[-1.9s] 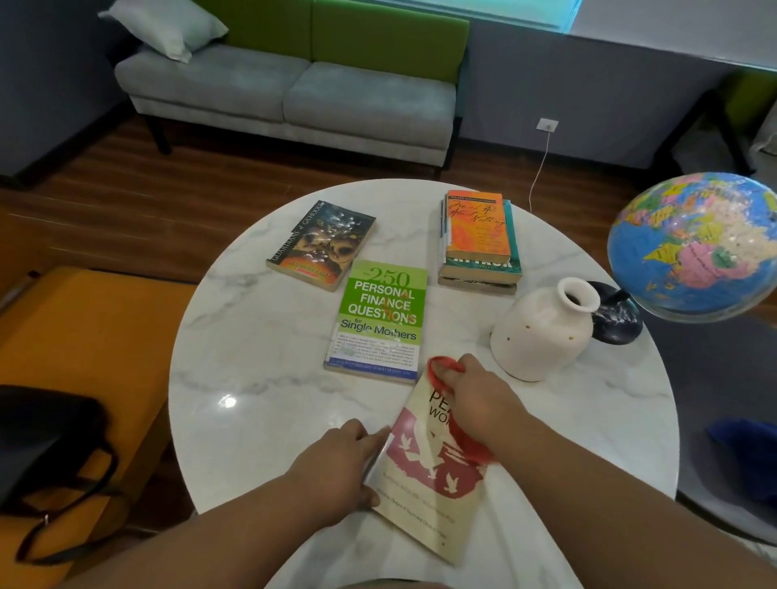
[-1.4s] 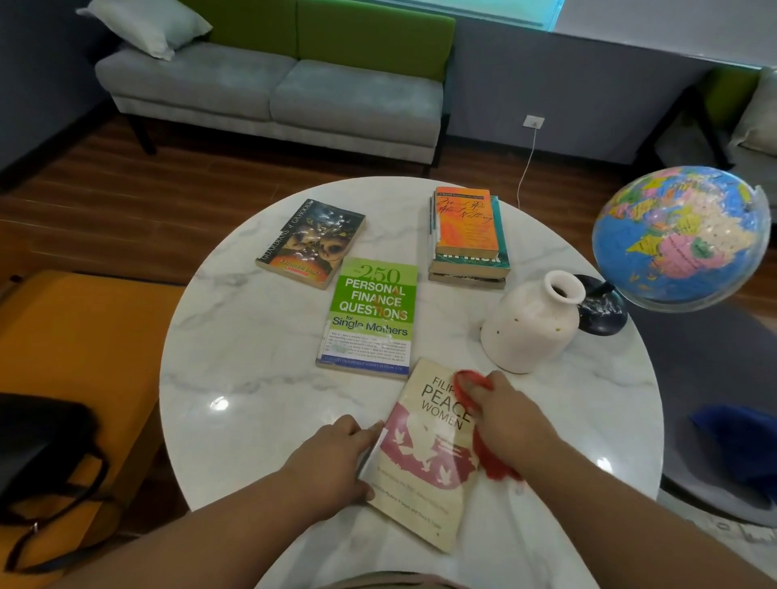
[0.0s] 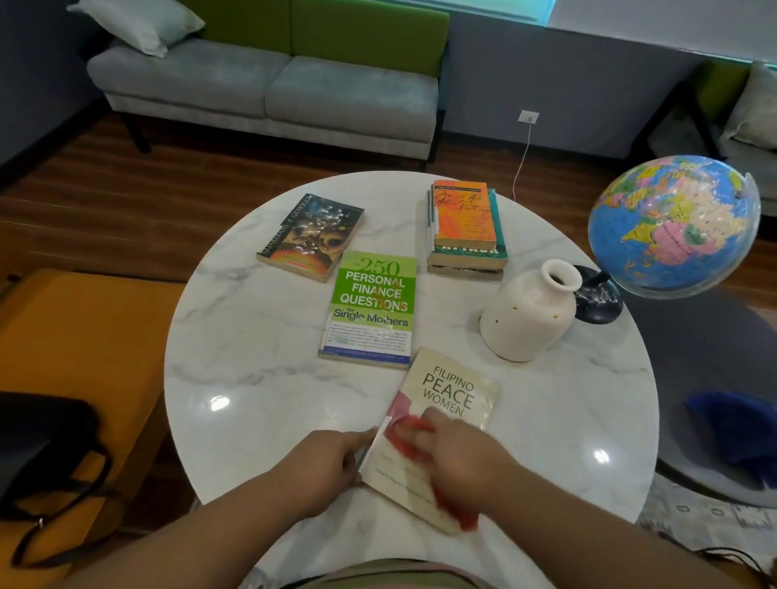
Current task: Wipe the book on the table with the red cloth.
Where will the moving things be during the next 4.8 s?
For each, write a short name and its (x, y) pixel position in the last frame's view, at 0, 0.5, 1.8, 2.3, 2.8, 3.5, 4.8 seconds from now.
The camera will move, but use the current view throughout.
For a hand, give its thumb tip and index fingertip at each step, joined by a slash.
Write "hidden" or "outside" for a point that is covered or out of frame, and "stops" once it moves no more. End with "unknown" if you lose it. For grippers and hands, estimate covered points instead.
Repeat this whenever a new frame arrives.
red cloth: (419, 449) (443, 490) (449, 454) (446, 459) (510, 438) (525, 419) (516, 240)
cream Filipino Peace Women book: (430, 437) (431, 436) (433, 437) (433, 437) (439, 436) (417, 322) (471, 202)
left hand: (371, 464)/(397, 416) (370, 452)/(397, 419) (391, 471)/(375, 427) (386, 473)/(371, 443) (396, 472)/(380, 449) (374, 358)/(379, 328) (439, 233)/(445, 224)
right hand: (425, 468)/(394, 417) (445, 489)/(408, 457) (459, 459)/(428, 419) (460, 478)/(423, 435) (501, 398)/(493, 371) (512, 378)/(497, 348) (510, 216)/(506, 221)

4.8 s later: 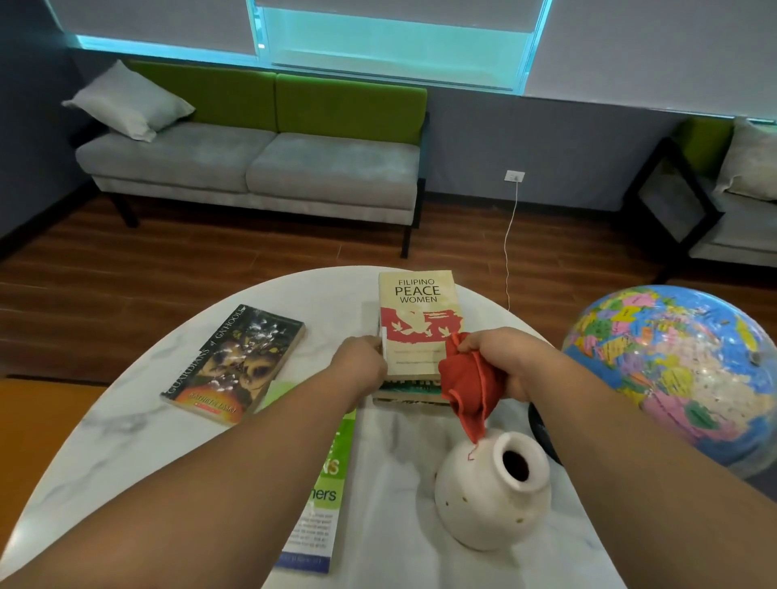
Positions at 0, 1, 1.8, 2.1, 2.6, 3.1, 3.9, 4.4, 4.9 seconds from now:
red cloth: (470, 383) (433, 447) outside outside outside outside outside outside outside
green 250 Personal Finance Questions book: (325, 468) (325, 468) (294, 553) (299, 562) stops
left hand: (378, 368)/(389, 350) (264, 434)/(270, 406) outside outside/(231, 582) outside/(232, 577) outside/(232, 575) stops
right hand: (461, 352)/(457, 356) (412, 396)/(403, 383) outside outside outside/(311, 573) outside (318, 543)/(322, 501) (324, 566)/(322, 526) (297, 537)/(319, 527)

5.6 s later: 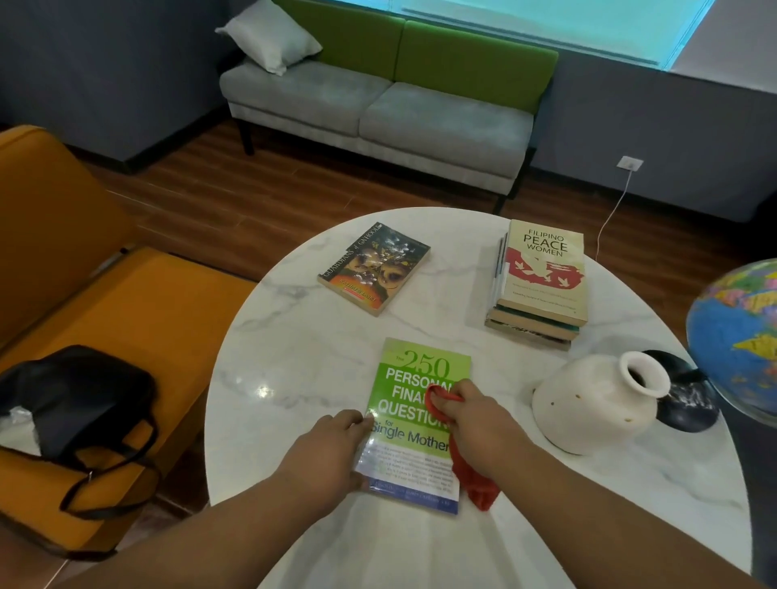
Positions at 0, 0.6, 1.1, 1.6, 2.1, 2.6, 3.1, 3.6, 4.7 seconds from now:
red cloth: (465, 466) (446, 494) (453, 494) (397, 478) (385, 452) (429, 498) (441, 510) (460, 456) (439, 441)
left hand: (373, 471)/(378, 404) (372, 474)/(377, 407) (374, 475)/(375, 408) (376, 475)/(370, 415) (362, 472)/(369, 417) (364, 471)/(360, 404) (364, 469)/(372, 397) (367, 466)/(379, 396) (359, 465)/(379, 399)
right hand: (429, 402)/(437, 407) (418, 455)/(420, 455) (411, 446)/(429, 439) (410, 496)/(375, 470) (369, 482)/(363, 454) (395, 434)/(371, 407) (386, 457)/(371, 436) (429, 411)/(427, 399) (394, 389)/(369, 376)

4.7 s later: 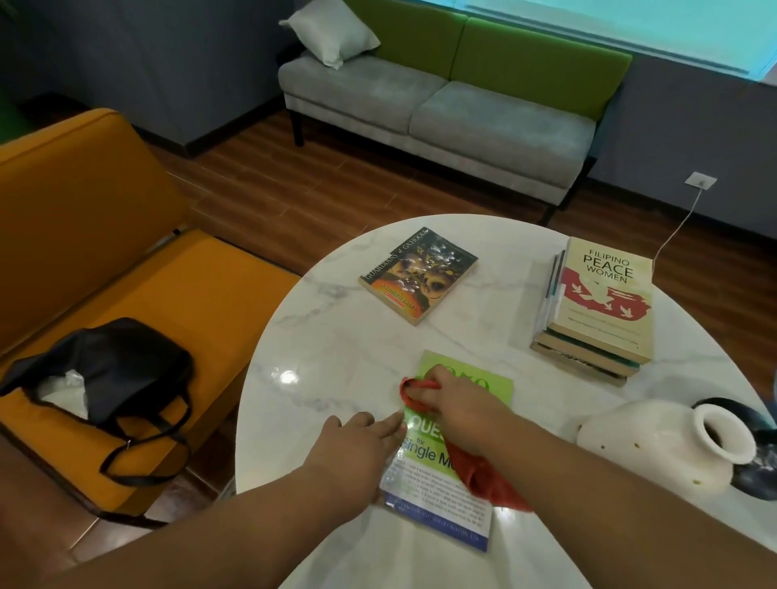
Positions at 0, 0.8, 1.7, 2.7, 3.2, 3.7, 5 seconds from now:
red cloth: (471, 468) (421, 478) (407, 505) outside outside outside (543, 527)
green 250 Personal Finance Questions book: (448, 444) (448, 438) (446, 439) (448, 443) (446, 441) (447, 443) (504, 360)
left hand: (386, 481)/(411, 414) (389, 486)/(410, 413) (386, 480)/(405, 413) (381, 479)/(397, 433) (386, 467)/(387, 433) (402, 463)/(385, 446) (447, 392)/(456, 362)
right hand: (427, 405)/(402, 387) (407, 504)/(387, 471) (426, 566)/(381, 495) (466, 558)/(459, 501) (490, 545)/(474, 507) (501, 531)/(489, 502) (546, 439)/(529, 422)

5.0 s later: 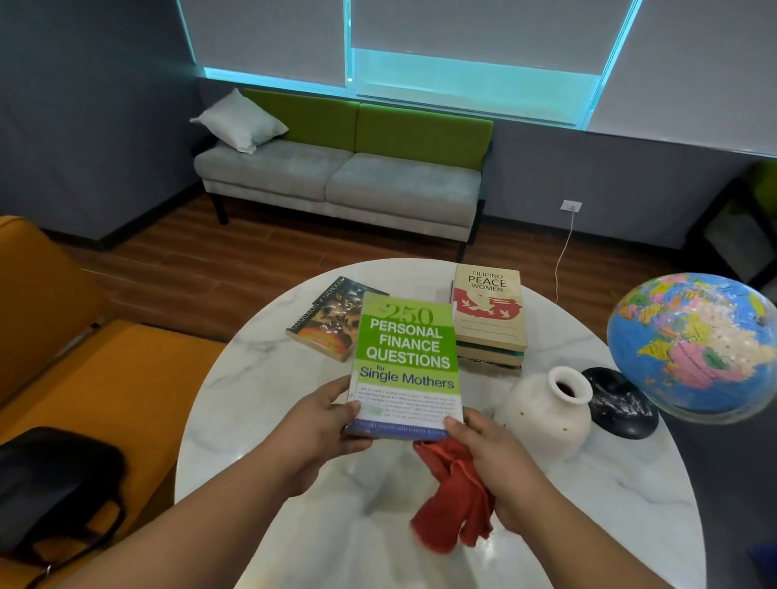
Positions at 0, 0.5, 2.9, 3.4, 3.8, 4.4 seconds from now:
red cloth: (455, 495) (538, 340) (521, 360) (449, 371) (375, 404) (362, 404)
green 250 Personal Finance Questions book: (406, 367) (489, 278) (491, 298) stops
left hand: (359, 402)/(365, 376) (331, 402)/(329, 382) (270, 419)/(272, 406) (280, 403)/(285, 391) (284, 341)/(282, 336) (303, 337)/(294, 330)
right hand: (445, 421)/(432, 412) (521, 294)/(516, 296) (516, 330)/(542, 304) (419, 312)/(434, 327) (365, 376)/(365, 353) (346, 380)/(354, 337)

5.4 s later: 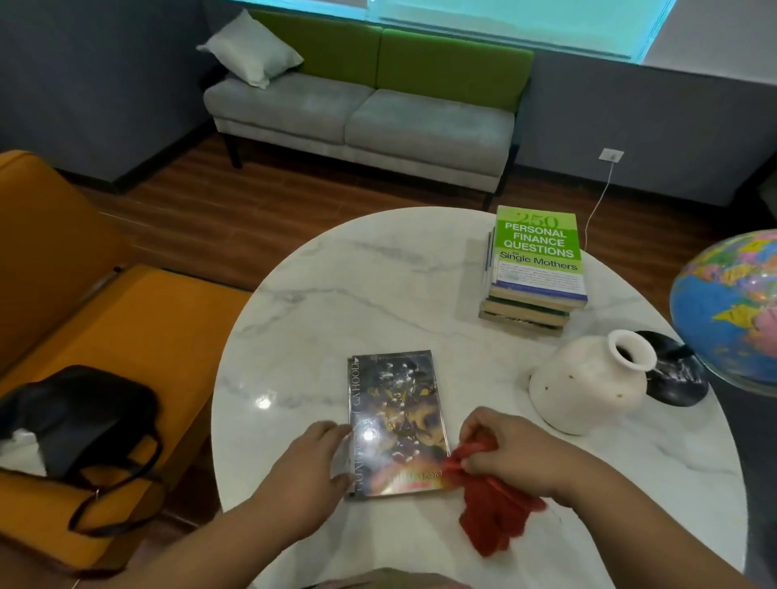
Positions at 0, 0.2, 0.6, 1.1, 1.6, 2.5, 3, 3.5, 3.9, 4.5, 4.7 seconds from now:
red cloth: (490, 503) (438, 490) (446, 491) (451, 488) (455, 497) (441, 501) (435, 503) (431, 502) (437, 489) (431, 494) (430, 495)
left hand: (355, 466)/(354, 415) (370, 462)/(365, 399) (366, 464)/(365, 402) (368, 465)/(365, 404) (367, 465)/(366, 403) (368, 465)/(365, 403) (367, 465)/(364, 405) (367, 466)/(364, 404) (367, 466)/(365, 405) (365, 480)/(366, 407) (361, 482)/(364, 405)
right hand: (462, 463)/(460, 439) (421, 465)/(414, 437) (427, 442)/(408, 418) (421, 431)/(420, 425) (428, 452)/(419, 437) (419, 451)/(407, 439) (405, 450)/(396, 435) (404, 460)/(390, 441) (404, 427)/(405, 415) (390, 433)/(396, 423) (387, 439)/(380, 424)

